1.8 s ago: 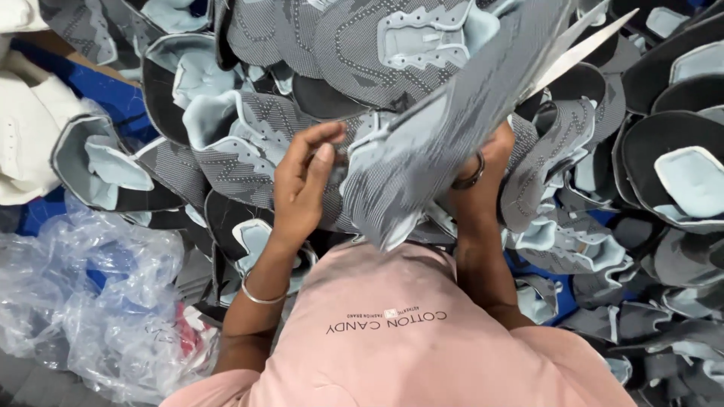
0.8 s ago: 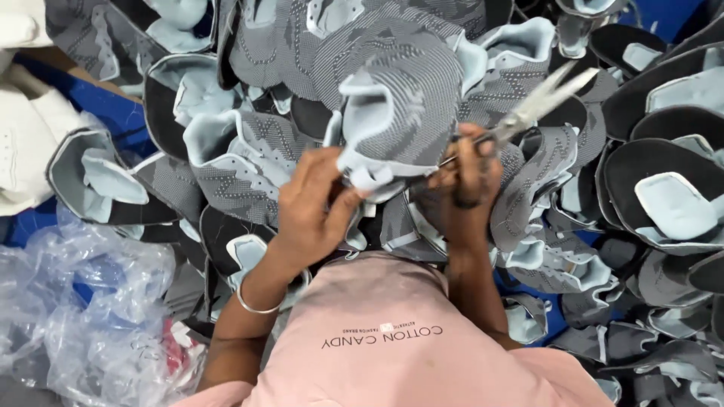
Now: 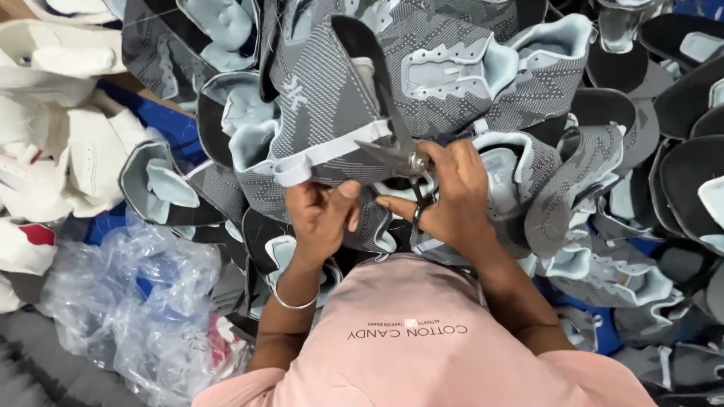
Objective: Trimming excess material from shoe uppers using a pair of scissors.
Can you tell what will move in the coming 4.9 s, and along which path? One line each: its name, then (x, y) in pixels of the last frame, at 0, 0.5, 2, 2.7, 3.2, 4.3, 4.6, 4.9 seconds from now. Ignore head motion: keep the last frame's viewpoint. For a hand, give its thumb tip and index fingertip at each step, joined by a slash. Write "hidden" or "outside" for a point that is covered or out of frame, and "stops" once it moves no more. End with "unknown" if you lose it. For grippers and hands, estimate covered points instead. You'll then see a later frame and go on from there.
large metal scissors with black handles: (412, 165) (425, 164) (498, 151) (512, 142) (522, 131) (516, 119) (567, 101) (507, 121)
grey knit shoe upper with light blue lining: (330, 113) (314, 108) (289, 113) (400, 144) (417, 147) (397, 138) (420, 134) (407, 142)
left hand: (355, 182)/(346, 158) (332, 180)/(318, 156) (283, 170)/(280, 147) (388, 235)/(386, 212) (354, 171)/(344, 138) (338, 161)/(340, 143) (390, 208)/(401, 198) (347, 192)/(364, 186)
right hand: (380, 195)/(419, 145) (398, 178)/(426, 172) (451, 163)/(478, 155) (459, 165)/(453, 145) (481, 185)/(485, 141) (471, 174)/(477, 132) (509, 144)/(506, 111) (462, 173)/(468, 140)

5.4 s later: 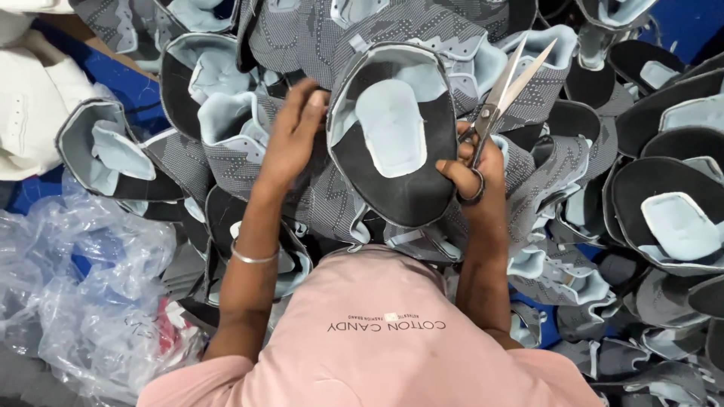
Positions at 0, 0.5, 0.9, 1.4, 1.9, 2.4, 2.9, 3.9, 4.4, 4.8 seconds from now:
large metal scissors with black handles: (488, 116) (488, 121) (408, 158) (501, 118) (490, 127) (505, 135) (494, 148) (479, 141) (465, 150) (489, 134)
grey knit shoe upper with light blue lining: (393, 133) (319, 72) (335, 93) (379, 93) (395, 131) (402, 124) (395, 143) (388, 154) (373, 166) (407, 133)
left hand: (320, 102)/(317, 83) (295, 153)/(296, 102) (349, 176)/(347, 144) (351, 203)/(376, 184) (347, 156)/(340, 119) (362, 159)/(336, 117) (272, 103)/(250, 90) (272, 79)/(205, 32) (284, 71)/(288, 60) (321, 134)/(332, 112)
right hand: (443, 166)/(448, 131) (432, 149)/(472, 110) (383, 197)/(411, 162) (436, 180)/(462, 115) (452, 190)/(460, 147) (451, 183)/(463, 132) (445, 198)/(450, 155) (439, 196)/(440, 176) (431, 198)/(434, 151) (455, 183)/(457, 142)

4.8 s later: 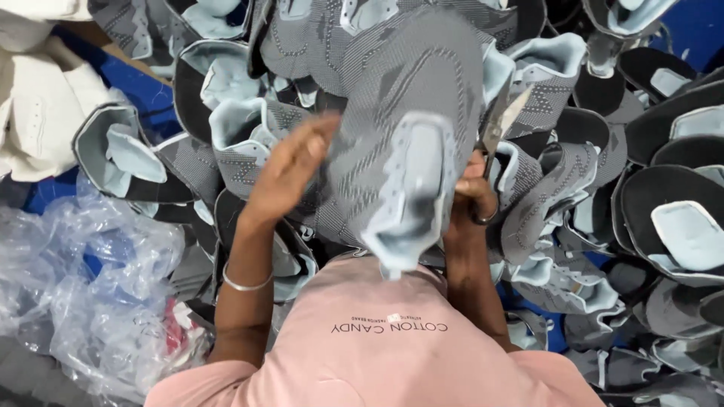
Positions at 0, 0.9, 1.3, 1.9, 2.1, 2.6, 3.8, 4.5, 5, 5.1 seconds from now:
large metal scissors with black handles: (489, 138) (529, 140) (523, 128) (502, 185) (476, 121) (433, 172) (415, 214) (426, 188) (438, 177) (449, 182)
grey knit shoe upper with light blue lining: (407, 141) (432, 140) (425, 129) (416, 126) (350, 115) (281, 99) (269, 110) (274, 113) (300, 124) (304, 124)
left hand: (323, 148)/(333, 125) (292, 135)/(283, 115) (420, 206)/(424, 177) (285, 146)/(285, 129) (354, 208)/(319, 197) (310, 156)/(287, 139) (319, 167)/(286, 163) (308, 172)/(275, 170) (330, 188)/(303, 181) (332, 191)/(307, 183)
right hand: (458, 188)/(458, 147) (474, 164)/(473, 162) (449, 159)/(464, 154) (473, 150)/(478, 116) (436, 148)/(438, 125) (401, 202)/(442, 156) (474, 276)/(394, 258) (394, 226)/(429, 180) (414, 193)/(440, 184) (411, 193)/(448, 175)

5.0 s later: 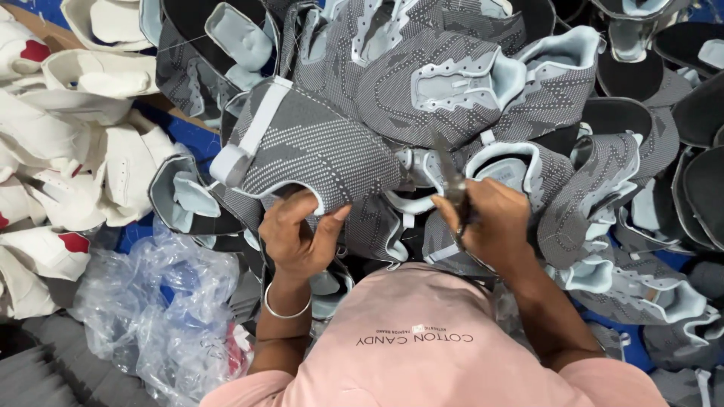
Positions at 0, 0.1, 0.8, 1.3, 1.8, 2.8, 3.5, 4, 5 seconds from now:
large metal scissors with black handles: (455, 187) (463, 190) (477, 161) (518, 117) (517, 100) (465, 94) (496, 71) (460, 76) (411, 93)
grey knit shoe upper with light blue lining: (311, 147) (315, 146) (317, 133) (419, 123) (425, 149) hidden hidden hidden hidden
grey knit shoe upper with light blue lining: (373, 32) (373, 32) (373, 32) (373, 32) (373, 32) (373, 32) (373, 32) (380, 55) outside
left hand: (342, 202)/(316, 196) (345, 204)/(321, 198) (339, 186)/(320, 174) (365, 187)/(366, 163) (343, 138)/(354, 130) unknown
right hand: (432, 204)/(457, 193) (426, 204)/(461, 183) (437, 186)/(460, 167) (503, 147)/(485, 128) (459, 140)/(453, 115) (434, 131)/(448, 110) (469, 89)/(474, 71) (431, 97)/(426, 106) (387, 122)/(390, 125)

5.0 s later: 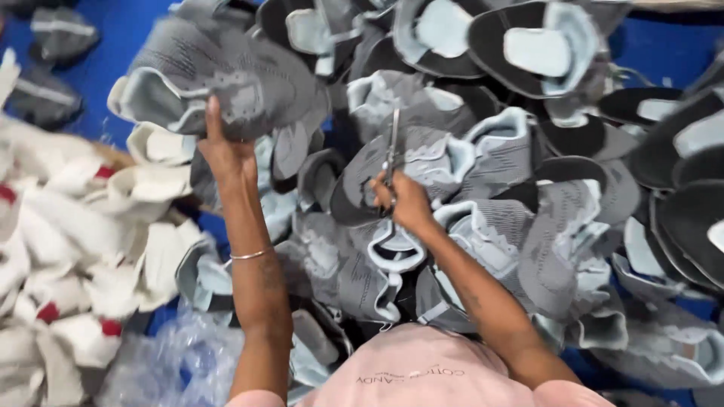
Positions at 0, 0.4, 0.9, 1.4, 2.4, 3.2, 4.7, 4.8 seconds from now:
large metal scissors with black handles: (391, 162) (419, 184) (370, 249) (359, 218) (375, 212) (361, 211) (455, 240) (437, 249)
grey knit shoe upper with light blue lining: (221, 81) (305, 79) (290, 107) (297, 120) (353, 149) (311, 158) (382, 219) (384, 220)
left hand: (217, 109)/(218, 96) (271, 114)/(271, 100) (273, 145)/(271, 142) (284, 170)/(279, 166) (307, 199)/(307, 195) (303, 198)/(296, 200) (380, 237)/(370, 228) (385, 235)/(378, 221)
right hand: (374, 185)/(379, 188) (402, 213)/(398, 203) (371, 286)/(368, 273) (397, 215)/(345, 241) (389, 217)/(361, 227) (365, 237)/(342, 230) (441, 265)/(440, 257) (428, 269)/(426, 267)

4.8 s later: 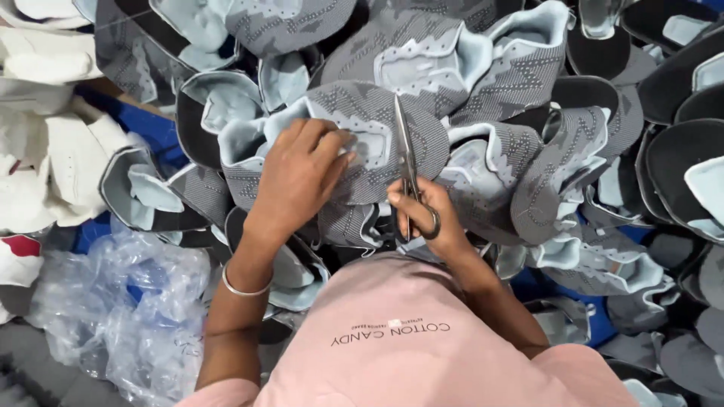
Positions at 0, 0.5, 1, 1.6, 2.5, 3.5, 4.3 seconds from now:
large metal scissors with black handles: (408, 170) (416, 181) (409, 196) (424, 190) (431, 185) (418, 178) (434, 217)
grey knit shoe upper with light blue lining: (353, 138) (343, 142) (343, 141) (338, 133) (330, 139) (341, 150) (340, 156)
left hand: (351, 156)/(342, 137) (380, 146)/(380, 139) (369, 126)/(366, 125) (369, 161)/(355, 145) (245, 130)/(194, 96) (350, 155)/(350, 127) (359, 173)/(357, 166)
right hand: (399, 194)/(394, 190) (413, 212)/(404, 209) (446, 205)/(405, 224) (449, 209)/(419, 224) (456, 205)/(426, 216) (420, 206)/(410, 210) (475, 229)/(439, 256)

